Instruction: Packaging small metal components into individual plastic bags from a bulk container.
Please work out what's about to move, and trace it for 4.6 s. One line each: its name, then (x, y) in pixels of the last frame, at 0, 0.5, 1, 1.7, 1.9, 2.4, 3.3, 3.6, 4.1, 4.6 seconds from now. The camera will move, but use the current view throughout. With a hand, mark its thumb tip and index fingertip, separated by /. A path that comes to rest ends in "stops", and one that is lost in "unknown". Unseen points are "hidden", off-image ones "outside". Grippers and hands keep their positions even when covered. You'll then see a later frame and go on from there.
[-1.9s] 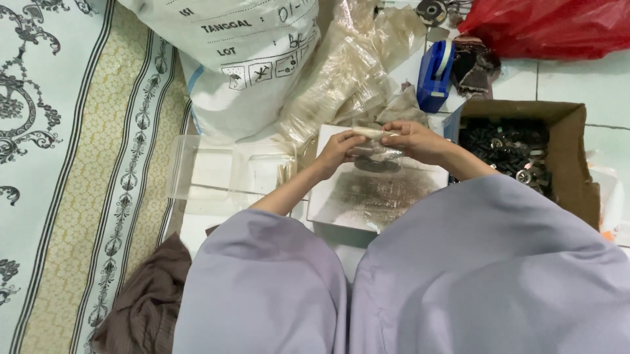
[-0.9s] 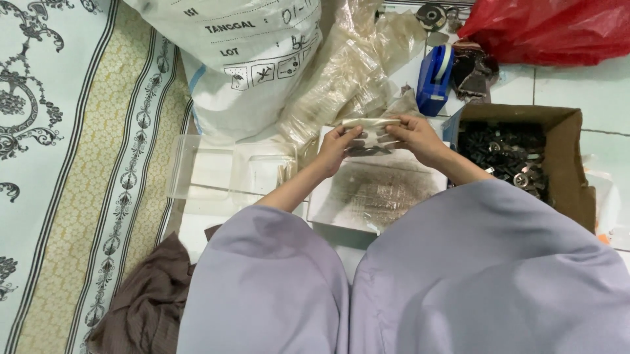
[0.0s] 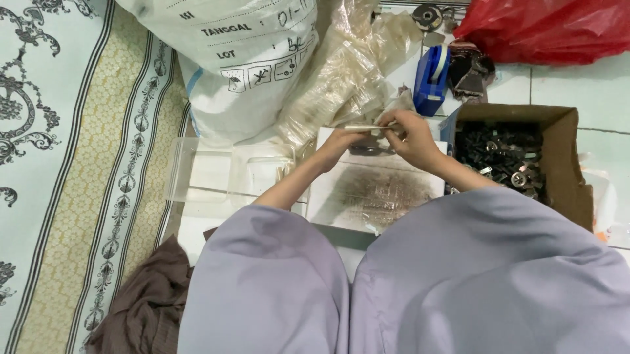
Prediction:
left hand: (366, 134)/(371, 130) (369, 133)/(373, 132) (370, 131)/(371, 135) (363, 128)/(364, 131) (358, 120)/(363, 126) (364, 125)/(361, 119) (358, 131)/(357, 132) (362, 133)/(359, 131) (369, 128)/(365, 130) (377, 134)/(373, 137)
right hand: (383, 130)/(381, 124) (389, 122)/(380, 124) (391, 130)/(382, 120) (385, 136)/(382, 129) (387, 131)/(384, 123) (389, 130)/(384, 129) (390, 128)/(389, 126) (385, 124)/(383, 126) (384, 120)/(382, 123) (393, 115)/(390, 122)

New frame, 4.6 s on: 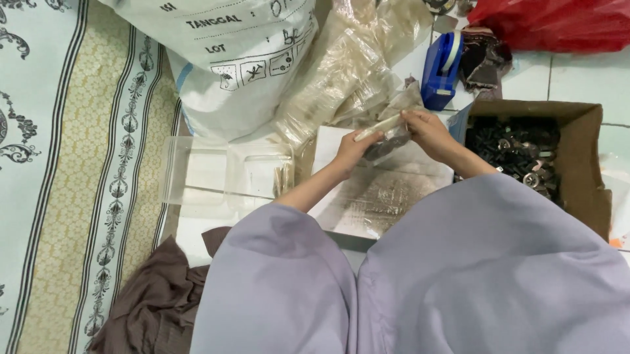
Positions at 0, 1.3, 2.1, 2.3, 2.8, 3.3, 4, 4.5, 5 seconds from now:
small clear plastic bag of metal parts: (384, 137) (386, 157) (389, 155) (388, 155) (389, 156) (387, 158) (390, 141) (393, 138) (389, 132)
left hand: (383, 133)/(379, 135) (387, 153)/(383, 154) (389, 151)/(385, 152) (389, 151)/(383, 151) (389, 152)/(385, 154) (388, 151)/(383, 156) (389, 138)/(388, 144) (391, 133)/(396, 139) (384, 130)/(389, 133)
right hand: (401, 113)/(397, 120) (446, 96)/(448, 99) (440, 110)/(444, 117) (440, 116)/(442, 122) (441, 116)/(440, 120) (431, 126)/(430, 125) (408, 141)/(408, 134) (398, 138)/(396, 131) (397, 134)/(396, 127)

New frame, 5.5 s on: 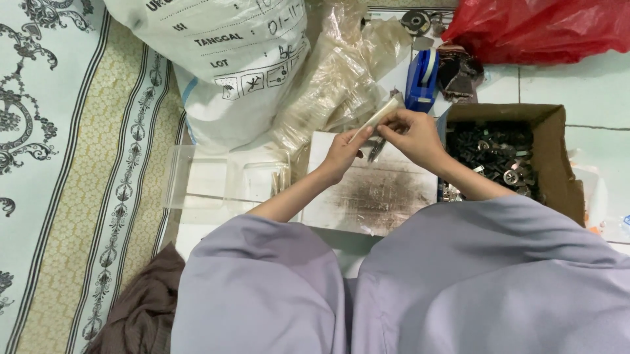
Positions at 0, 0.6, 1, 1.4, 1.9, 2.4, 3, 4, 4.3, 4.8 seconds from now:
small clear plastic bag of metal parts: (375, 129) (373, 127) (374, 134) (373, 136) (369, 135) (366, 129) (331, 142) (274, 184) (283, 182) (284, 179)
left hand: (372, 128)/(376, 131) (367, 131)/(372, 133) (368, 128)/(373, 131) (368, 128)/(370, 131) (374, 135)/(364, 129) (369, 129)/(363, 125) (334, 148)/(326, 145) (276, 188)/(272, 194) (288, 192)/(285, 198) (287, 187)/(279, 177)
right hand: (378, 129)/(380, 125) (378, 127)/(394, 124) (373, 138)/(378, 126) (382, 130)/(382, 125) (380, 136)/(375, 130) (374, 134)/(372, 114) (340, 145)/(339, 140) (273, 168)/(273, 170) (286, 169)/(276, 166) (294, 174)/(289, 172)

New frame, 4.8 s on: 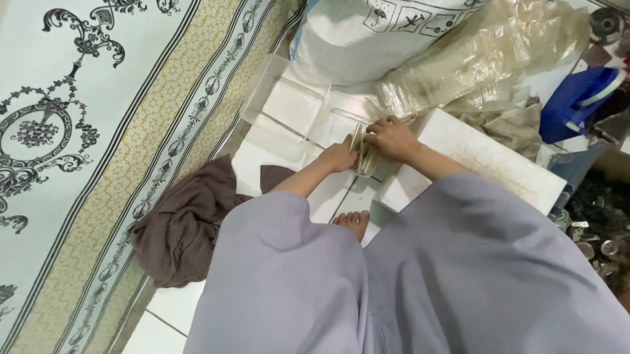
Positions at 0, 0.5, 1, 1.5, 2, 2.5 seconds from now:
small clear plastic bag of metal parts: (356, 143) (355, 141) (361, 145) (360, 144) (363, 144) (368, 148)
left hand: (355, 151)/(348, 136) (354, 148)/(351, 138) (359, 157)/(354, 143) (359, 160)/(353, 138) (363, 159)/(357, 157) (377, 177)/(361, 150)
right hand: (372, 143)/(368, 139) (363, 141)/(362, 140) (373, 139)/(370, 134) (378, 151)/(373, 148) (379, 151)/(374, 150) (385, 153)/(380, 142)

